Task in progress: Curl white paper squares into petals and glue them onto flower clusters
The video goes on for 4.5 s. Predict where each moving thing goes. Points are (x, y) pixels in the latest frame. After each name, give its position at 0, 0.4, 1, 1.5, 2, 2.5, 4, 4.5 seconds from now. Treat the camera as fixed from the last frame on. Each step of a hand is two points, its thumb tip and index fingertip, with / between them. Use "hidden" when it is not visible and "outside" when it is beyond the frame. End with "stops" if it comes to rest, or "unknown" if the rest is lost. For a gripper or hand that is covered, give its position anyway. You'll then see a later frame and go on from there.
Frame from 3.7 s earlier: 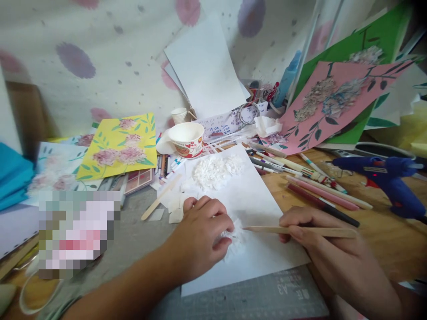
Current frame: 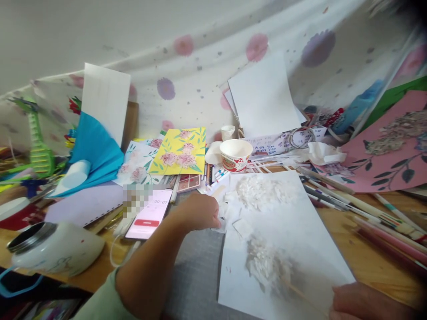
pointed wooden craft stick: hidden hidden outside outside outside outside (365, 295) (378, 306)
folded white paper square: hidden (219, 221) (248, 242) (272, 247) (275, 249) (283, 255) (302, 265) (305, 271)
left hand: (217, 225)/(210, 225) (215, 219)/(215, 218) (243, 242)/(241, 235) (269, 249)/(258, 250) (269, 248)/(266, 250) (274, 249)/(276, 254) (297, 272)/(295, 260) (312, 285)/(299, 266)

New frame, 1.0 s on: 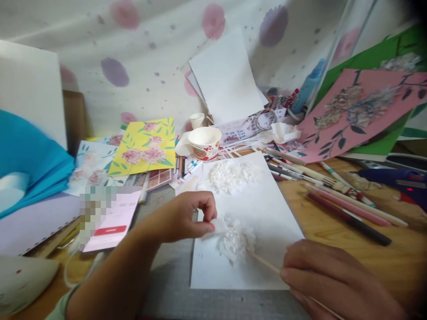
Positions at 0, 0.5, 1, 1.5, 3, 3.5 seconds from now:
pointed wooden craft stick: (294, 284) (311, 293) (316, 297) (310, 293) (303, 250) (309, 257)
folded white paper square: (215, 228) (238, 227) (241, 228) (246, 232) (258, 238) (257, 243)
left hand: (211, 228)/(208, 223) (236, 229)/(226, 232) (235, 228)/(233, 231) (238, 229)/(241, 233) (254, 245)/(251, 235) (260, 255)/(252, 240)
right hand: (304, 284)/(286, 283) (309, 282)/(289, 287) (308, 284)/(290, 293) (309, 283)/(294, 300) (277, 242)/(268, 254) (278, 245)/(268, 257)

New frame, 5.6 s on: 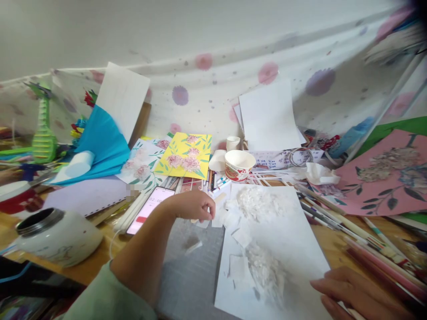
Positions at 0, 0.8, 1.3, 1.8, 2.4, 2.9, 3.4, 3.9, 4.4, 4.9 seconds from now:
pointed wooden craft stick: hidden (412, 308) (372, 299) (331, 283) (317, 277) (335, 277) (328, 276) (331, 281) (330, 277) (337, 285)
white paper square: (213, 216) (256, 250) (279, 270) (276, 265) (268, 266) (271, 270) (269, 269) (266, 270) (267, 271) (264, 270)
left hand: (206, 220)/(210, 224) (249, 244)/(248, 243) (282, 282)/(278, 268) (275, 262)/(272, 261) (274, 283)/(277, 270) (274, 265)/(274, 268) (268, 276)/(277, 276) (268, 279)/(274, 277) (267, 278)/(276, 278) (269, 282)/(274, 275)

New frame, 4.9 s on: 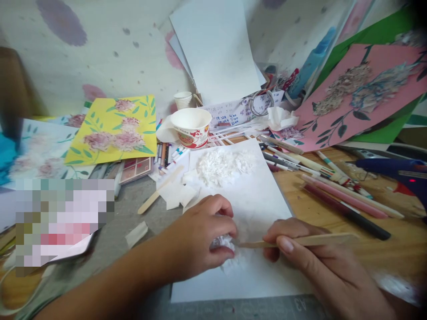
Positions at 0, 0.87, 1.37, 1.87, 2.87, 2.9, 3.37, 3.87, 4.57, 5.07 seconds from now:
pointed wooden craft stick: (297, 241) hidden hidden (305, 227) (300, 252) (299, 252) (294, 274) (283, 261) (289, 259) (300, 237)
white paper square: hidden (198, 213) (196, 204) (204, 203) (246, 235) (247, 235) (244, 250) (247, 252) (243, 245) (241, 238)
left hand: (231, 254)/(236, 244) (181, 186)/(178, 190) (192, 199)/(203, 192) (200, 197)/(200, 199) (242, 237)/(233, 217) (240, 236)/(233, 216) (250, 260)/(242, 253) (237, 258)/(236, 255) (243, 260)/(246, 237) (234, 233)/(236, 233)

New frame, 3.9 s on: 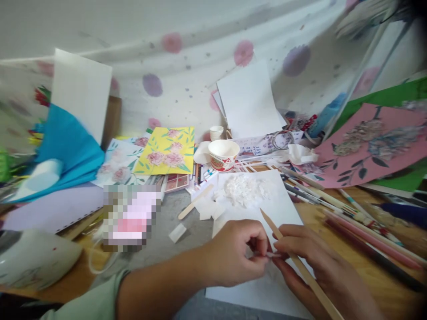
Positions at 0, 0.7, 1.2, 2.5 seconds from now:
pointed wooden craft stick: (300, 267) (306, 268) (315, 254) (305, 233)
white paper square: (272, 255) (269, 250) (265, 250) (263, 254)
left hand: (263, 262)/(262, 258) (268, 262)/(270, 246) (258, 246)/(260, 246) (252, 255)/(261, 257)
right hand: (282, 255)/(273, 252) (284, 253)/(274, 244) (292, 245)/(286, 232) (290, 230)/(284, 242)

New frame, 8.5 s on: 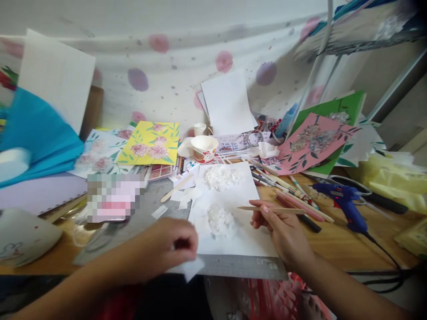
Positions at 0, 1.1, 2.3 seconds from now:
pointed wooden craft stick: (270, 210) (275, 205) (262, 207)
white paper square: (191, 268) (230, 223) (224, 223)
left hand: (191, 255)/(188, 262) (226, 218)/(228, 220) (224, 227)/(226, 226)
right hand: (262, 206)/(251, 205) (255, 207)/(246, 206) (250, 208)/(243, 214)

